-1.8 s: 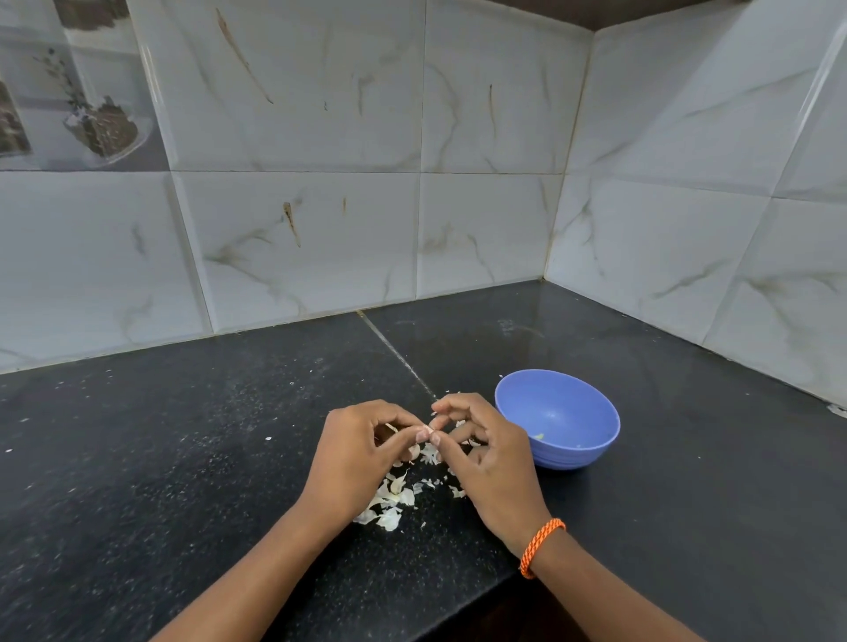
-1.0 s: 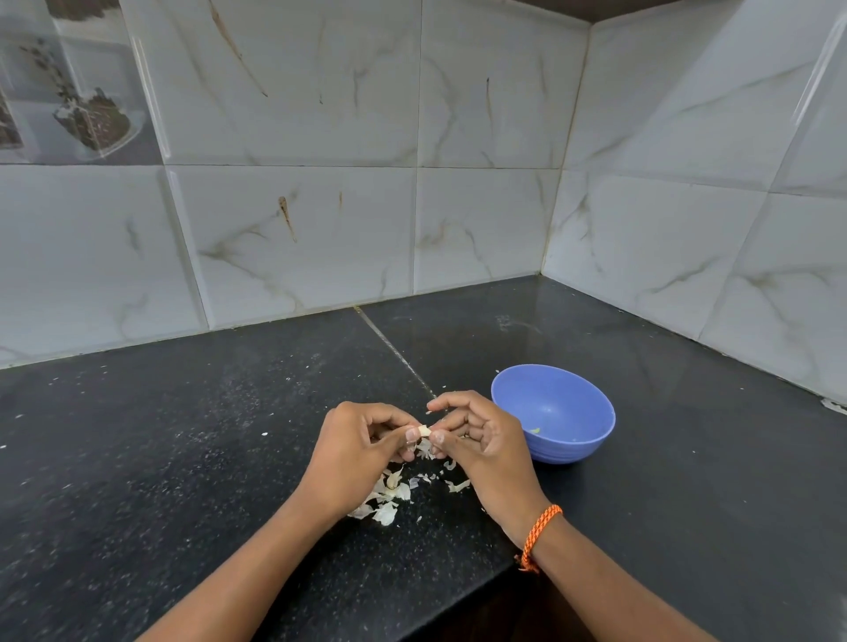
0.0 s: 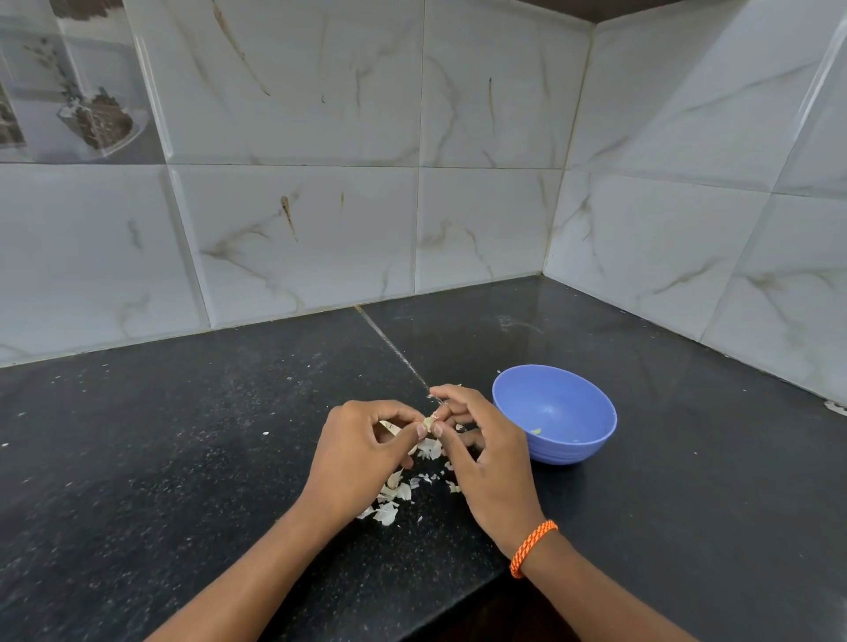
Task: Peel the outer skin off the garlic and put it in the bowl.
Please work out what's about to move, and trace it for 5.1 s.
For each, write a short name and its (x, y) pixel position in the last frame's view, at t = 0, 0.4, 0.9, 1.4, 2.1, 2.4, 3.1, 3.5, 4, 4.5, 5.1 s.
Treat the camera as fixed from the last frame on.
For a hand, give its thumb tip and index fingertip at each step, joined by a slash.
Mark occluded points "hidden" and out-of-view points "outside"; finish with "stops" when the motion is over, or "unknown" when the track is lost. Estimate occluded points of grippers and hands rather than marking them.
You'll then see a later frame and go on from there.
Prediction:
small garlic clove: (429, 424) (430, 420) (424, 431) (421, 433) (418, 435) (417, 437) (422, 433) (424, 430) (430, 427) (426, 422) (417, 417)
left hand: (424, 420)/(430, 427) (426, 419)/(422, 426) (417, 422)/(420, 431) (393, 411)/(405, 413) (394, 411)/(408, 406) (420, 429)/(430, 436) (414, 425)/(412, 425) (416, 421)/(417, 432) (429, 432)/(432, 414) (423, 426)/(428, 409) (401, 411)/(418, 406)
right hand: (439, 424)/(436, 392) (432, 424)/(430, 416) (432, 431)/(422, 419) (420, 450)/(414, 454) (424, 462)/(418, 471) (422, 436)/(417, 430) (422, 436)/(432, 405) (428, 435)/(425, 397) (440, 423)/(432, 392) (447, 417)/(450, 381) (444, 424)/(443, 388)

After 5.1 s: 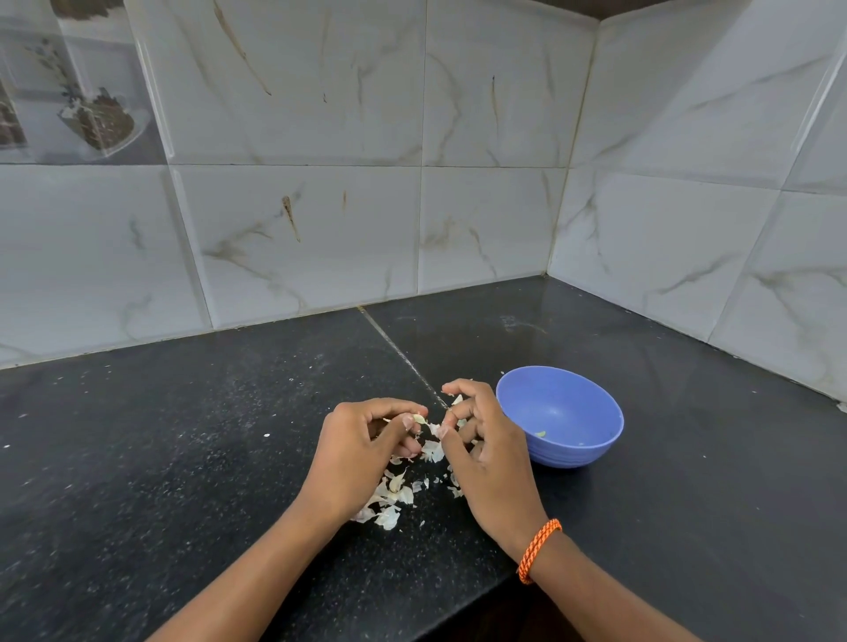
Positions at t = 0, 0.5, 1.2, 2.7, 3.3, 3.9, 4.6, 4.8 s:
small garlic clove: (420, 420) (425, 423) (424, 422) (427, 422) (433, 420) (439, 420) (432, 429) (436, 429)
left hand: (403, 413)/(421, 408) (414, 421)/(422, 412) (417, 419)/(419, 412) (420, 420)/(426, 427) (420, 430)/(427, 428) (402, 421)/(422, 414) (428, 428)/(434, 424) (430, 426)/(434, 426)

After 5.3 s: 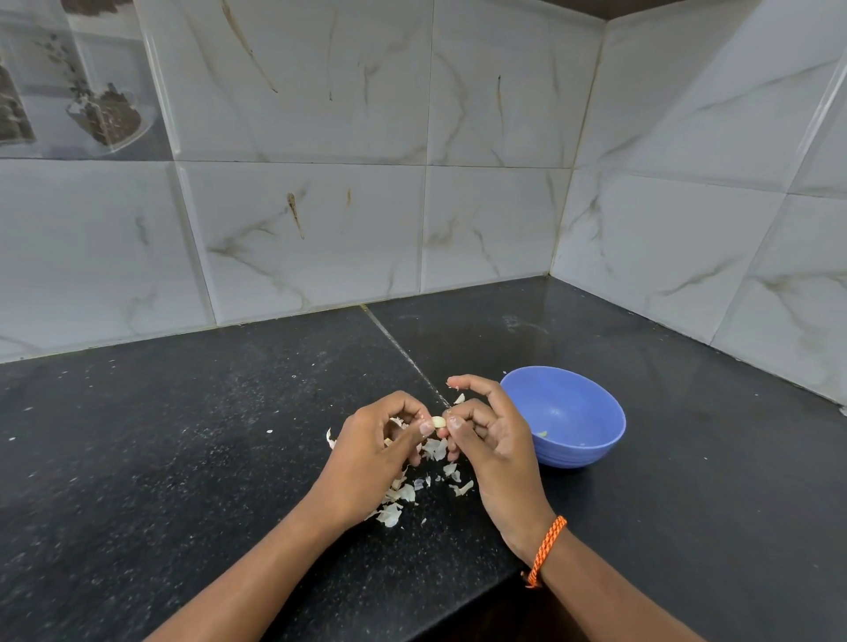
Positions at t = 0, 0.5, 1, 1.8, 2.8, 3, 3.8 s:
left hand: (431, 418)/(430, 429) (424, 428)/(433, 415) (413, 421)/(422, 419) (434, 432)/(441, 418) (412, 407)/(423, 427) (407, 409)/(417, 435) (423, 417)/(433, 412)
right hand: (450, 416)/(454, 384) (450, 420)/(457, 385) (450, 420)/(453, 388) (448, 424)/(452, 389) (443, 414)/(442, 445) (439, 413)/(426, 410) (429, 420)/(449, 375)

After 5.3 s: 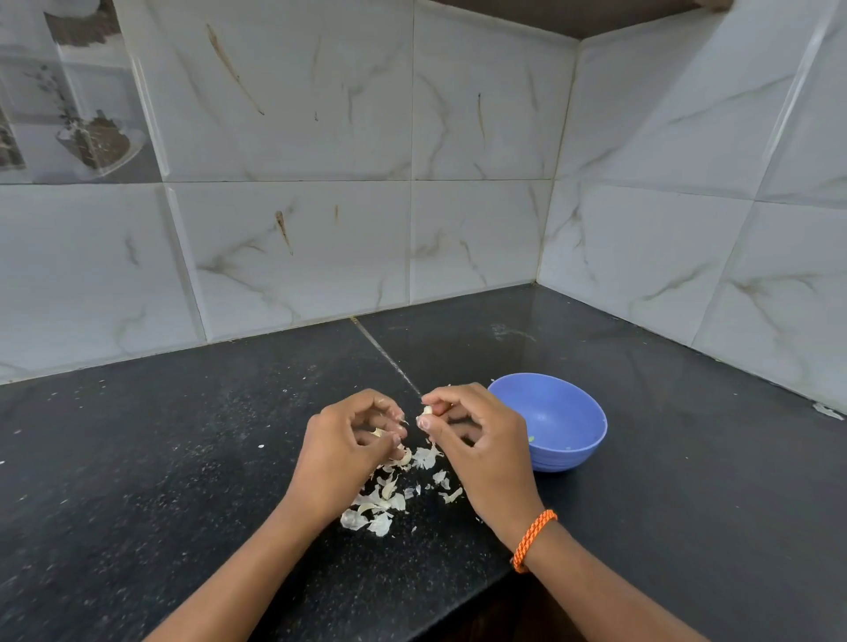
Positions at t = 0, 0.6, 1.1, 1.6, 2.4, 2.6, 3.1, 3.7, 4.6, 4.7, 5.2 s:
small garlic clove: hidden hidden hidden hidden (411, 444) (407, 431) (415, 431) (427, 426) hidden hidden hidden
left hand: (395, 431)/(397, 422) (396, 419)/(384, 438) (363, 435)/(385, 416) (377, 452)/(373, 450) (406, 446)/(404, 453) (404, 434)/(403, 451) (412, 434)/(412, 443) (413, 434)/(415, 439) (401, 431)/(374, 448) (397, 418)/(369, 447) (376, 421)/(388, 407)
right hand: (425, 417)/(425, 401) (522, 388)/(504, 390) (413, 453)/(397, 458) (411, 441)/(394, 437) (427, 434)/(421, 422) (436, 424)/(423, 427) (421, 436)/(414, 426) (431, 425)/(421, 425) (419, 450)/(411, 442) (416, 451)/(408, 441) (432, 405)/(424, 419)

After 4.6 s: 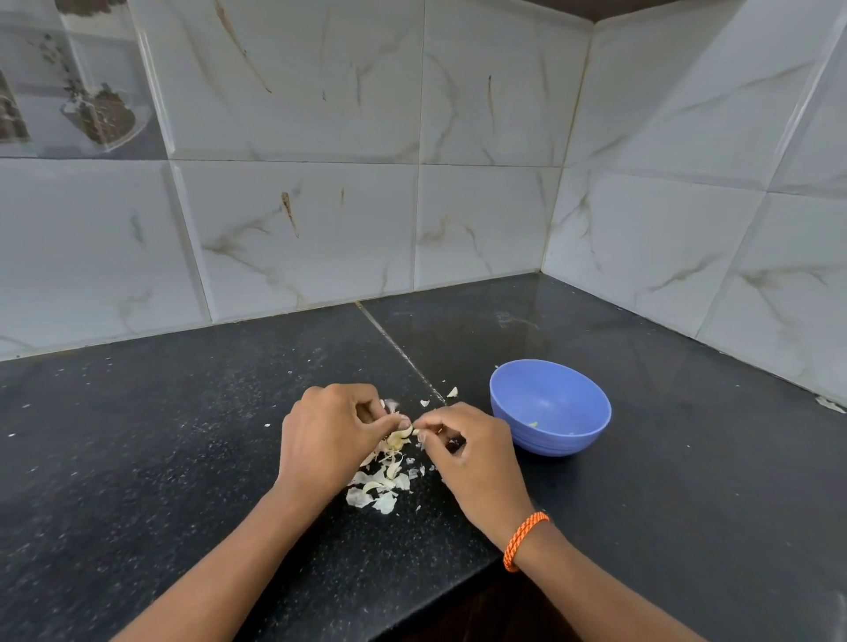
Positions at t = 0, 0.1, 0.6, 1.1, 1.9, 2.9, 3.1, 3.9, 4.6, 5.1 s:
left hand: (406, 413)/(380, 428) (403, 400)/(374, 427) (381, 402)/(394, 389) (386, 404)/(400, 391) (419, 421)/(415, 427) (420, 423)/(416, 431) (421, 423)/(415, 431) (413, 426)/(411, 426) (409, 428)/(389, 419) (402, 424)/(395, 413)
right hand: (424, 432)/(416, 424) (421, 432)/(413, 423) (438, 387)/(430, 401) (420, 448)/(409, 460) (432, 429)/(433, 371) (432, 421)/(427, 393) (429, 422)/(428, 390) (438, 414)/(450, 384) (440, 415)/(437, 392) (440, 415)/(429, 400)

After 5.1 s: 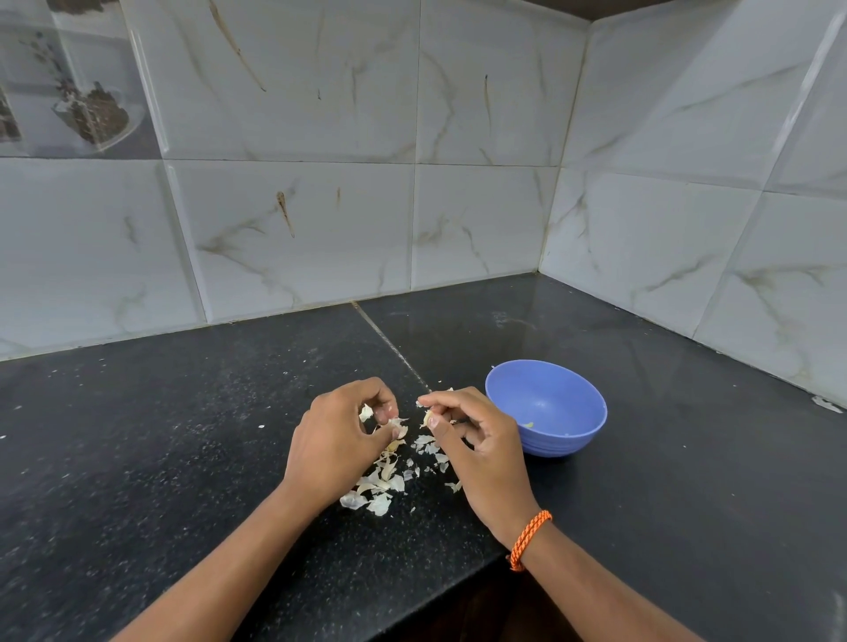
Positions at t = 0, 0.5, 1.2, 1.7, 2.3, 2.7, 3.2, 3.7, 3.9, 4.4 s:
left hand: (397, 426)/(389, 414) (406, 423)/(389, 427) (397, 407)/(413, 404) (413, 417)/(416, 426) (411, 424)/(409, 435) (411, 418)/(410, 428) (420, 406)/(413, 427) (411, 421)/(410, 426) stops
right hand: (435, 416)/(423, 401) (435, 418)/(422, 409) (434, 418)/(424, 412) (431, 420)/(428, 402) (428, 425)/(422, 421) (434, 416)/(420, 403) (427, 422)/(414, 404) (428, 418)/(419, 398) (428, 419)/(424, 407) (429, 419)/(419, 407)

